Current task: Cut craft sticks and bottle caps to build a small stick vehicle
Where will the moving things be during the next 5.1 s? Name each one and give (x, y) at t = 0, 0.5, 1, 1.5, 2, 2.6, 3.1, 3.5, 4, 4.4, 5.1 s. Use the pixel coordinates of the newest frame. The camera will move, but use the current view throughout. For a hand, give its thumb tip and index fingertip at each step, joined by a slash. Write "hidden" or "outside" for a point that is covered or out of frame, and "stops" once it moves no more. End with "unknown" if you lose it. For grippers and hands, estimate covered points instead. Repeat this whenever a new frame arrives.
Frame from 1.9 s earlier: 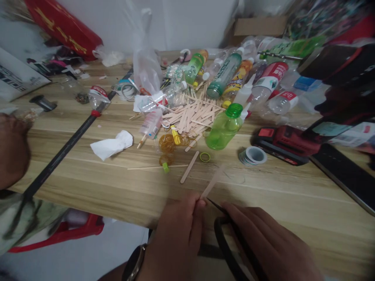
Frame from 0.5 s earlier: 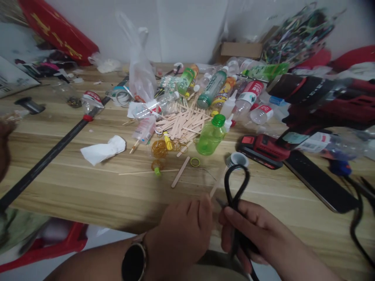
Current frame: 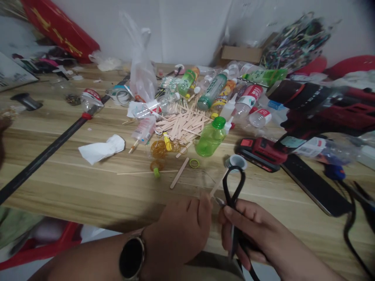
black-handled scissors: (234, 215) (236, 216) (236, 219) (268, 224) (232, 227) (232, 227) (244, 206) (237, 213) (247, 202) (253, 201) (254, 227)
wooden craft stick with a hole: (214, 190) (220, 189) (225, 199) (203, 180) (211, 182) (212, 186) (217, 187) (217, 186) (220, 186) (224, 182) (221, 183)
left hand: (198, 210)/(204, 197) (202, 212)/(209, 196) (217, 202)/(207, 223) (196, 184)/(202, 194) (202, 193)/(207, 208) (201, 198)/(204, 210) (197, 206)/(208, 201) (202, 207)/(208, 194) (204, 206)/(210, 195) (208, 200)/(214, 195) (205, 201)/(211, 202)
right hand: (216, 204)/(222, 232) (219, 208)/(218, 228) (222, 216)/(218, 232) (234, 215)/(225, 207) (237, 215)/(221, 198) (230, 213)/(217, 197) (230, 209)/(224, 219) (217, 203)/(224, 235) (232, 203)/(228, 214) (229, 203)/(224, 211) (232, 205)/(222, 201)

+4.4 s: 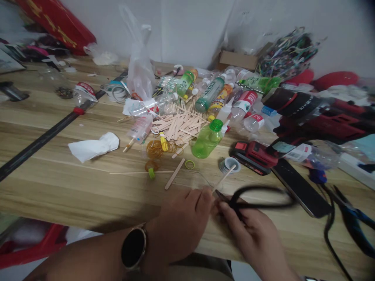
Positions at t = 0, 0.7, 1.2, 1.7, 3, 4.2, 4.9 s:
black-handled scissors: (246, 203) (247, 229) (230, 217) (233, 221) (235, 206) (240, 205) (238, 200)
wooden craft stick with a hole: (219, 184) (216, 184) (220, 183) (219, 183) (217, 184) (212, 177) (219, 181)
left hand: (204, 202)/(209, 196) (200, 202)/(206, 203) (201, 201)/(207, 191) (202, 201)/(208, 189) (201, 200)/(205, 197) (196, 192)/(199, 195) (205, 195)/(207, 190)
right hand: (223, 204)/(218, 212) (227, 206)/(217, 203) (217, 204)/(214, 220) (217, 200)/(214, 219) (216, 203)/(214, 216) (213, 197)/(212, 202) (217, 202)/(216, 216)

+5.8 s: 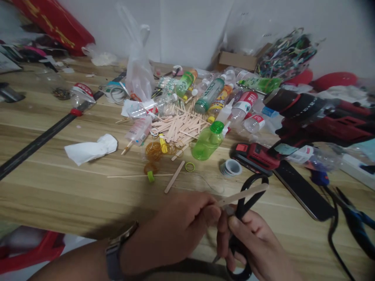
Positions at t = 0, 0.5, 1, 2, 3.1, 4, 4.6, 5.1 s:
black-handled scissors: (240, 220) (256, 252) (244, 216) (261, 242) (236, 229) (231, 226) (232, 213) (236, 222)
wooden craft stick with a hole: (236, 197) (242, 217) (237, 211) (218, 178) (220, 190) (213, 185) (210, 187) (220, 190)
left hand: (215, 203)/(216, 228) (229, 216)/(212, 236) (220, 211)/(210, 232) (206, 188)/(205, 204) (208, 213)/(210, 200) (200, 204)/(207, 204) (198, 206)/(203, 208) (211, 210)/(212, 196)
right hand: (225, 215)/(219, 232) (247, 232)/(226, 215) (222, 226)/(216, 239) (234, 217)/(223, 207) (214, 209)/(212, 241) (226, 207)/(214, 198) (218, 206)/(210, 208) (221, 208)/(215, 225)

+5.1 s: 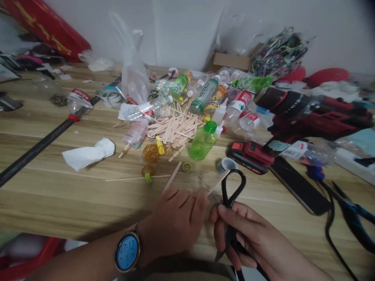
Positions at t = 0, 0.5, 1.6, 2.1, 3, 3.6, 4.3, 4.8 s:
black-handled scissors: (230, 219) (241, 214) (241, 227) (238, 230) (252, 210) (254, 237) (250, 208) (256, 235)
wooden craft stick with a hole: (214, 187) (236, 200) (211, 197) (217, 196) (221, 195) (223, 198) (226, 199) (225, 195)
left hand: (206, 207)/(207, 194) (208, 205)/(221, 196) (214, 198)/(215, 193) (216, 202)/(202, 227) (224, 205)/(207, 231) (221, 206)/(205, 231) (225, 213)/(208, 232) (218, 202)/(206, 226)
right hand: (215, 205)/(212, 223) (226, 210)/(217, 235) (235, 205)/(217, 195) (239, 215)/(218, 202) (222, 212)/(219, 230) (237, 212)/(220, 210) (224, 216)/(223, 237) (238, 207)/(220, 203)

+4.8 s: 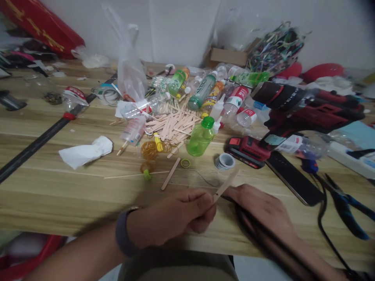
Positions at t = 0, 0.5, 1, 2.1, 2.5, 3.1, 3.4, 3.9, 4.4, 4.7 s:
black-handled scissors: (252, 225) (235, 215) (257, 230) (230, 205) (234, 223) (227, 208) (219, 224) (220, 222) (216, 221) (226, 207)
wooden craft stick with a hole: (223, 188) (196, 154) (218, 191) (211, 190) (209, 190) (206, 190) (205, 190) (206, 191) (204, 189) (209, 186)
left hand: (216, 194)/(204, 218) (199, 168)/(188, 197) (203, 194)/(203, 205) (198, 209)/(203, 193) unknown
right hand: (235, 199)/(218, 196) (226, 219)/(231, 251) (240, 219)/(223, 209) (209, 206)/(209, 241) (224, 208)/(210, 207) (208, 205)/(208, 238) (224, 206)/(208, 201) (224, 206)/(208, 201) (224, 205)/(208, 197) (205, 199)/(205, 235)

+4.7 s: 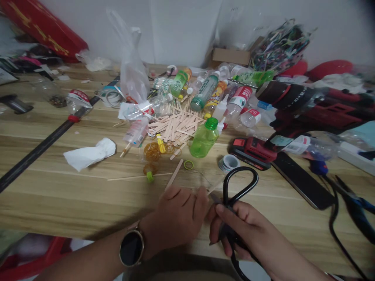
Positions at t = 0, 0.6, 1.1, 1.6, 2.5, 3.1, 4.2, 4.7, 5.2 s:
black-handled scissors: (231, 211) (240, 204) (259, 197) stops
wooden craft stick with a hole: (213, 189) (208, 187) (206, 229) (208, 185) (218, 191) (221, 194) (218, 179) (225, 188) (225, 198)
bamboo skewer with green cap piece: (143, 176) (143, 176) (143, 176) (140, 178) (174, 214) (181, 216) (181, 198) (197, 206) (184, 213)
left hand: (203, 203)/(204, 192) (202, 194)/(202, 197) (207, 225)/(198, 237) (151, 179)/(155, 174) (192, 207)/(193, 220) (194, 210)/(191, 229) (197, 196)/(192, 203) (206, 204)/(198, 224) (199, 214)/(189, 232)
right hand: (210, 202)/(210, 240) (248, 197)/(241, 190) (229, 224)/(216, 217) (211, 195)/(199, 195) (221, 191)/(201, 193) (221, 205)/(205, 189) (224, 187)/(206, 194) (232, 192)/(211, 196) (230, 211)/(233, 248)

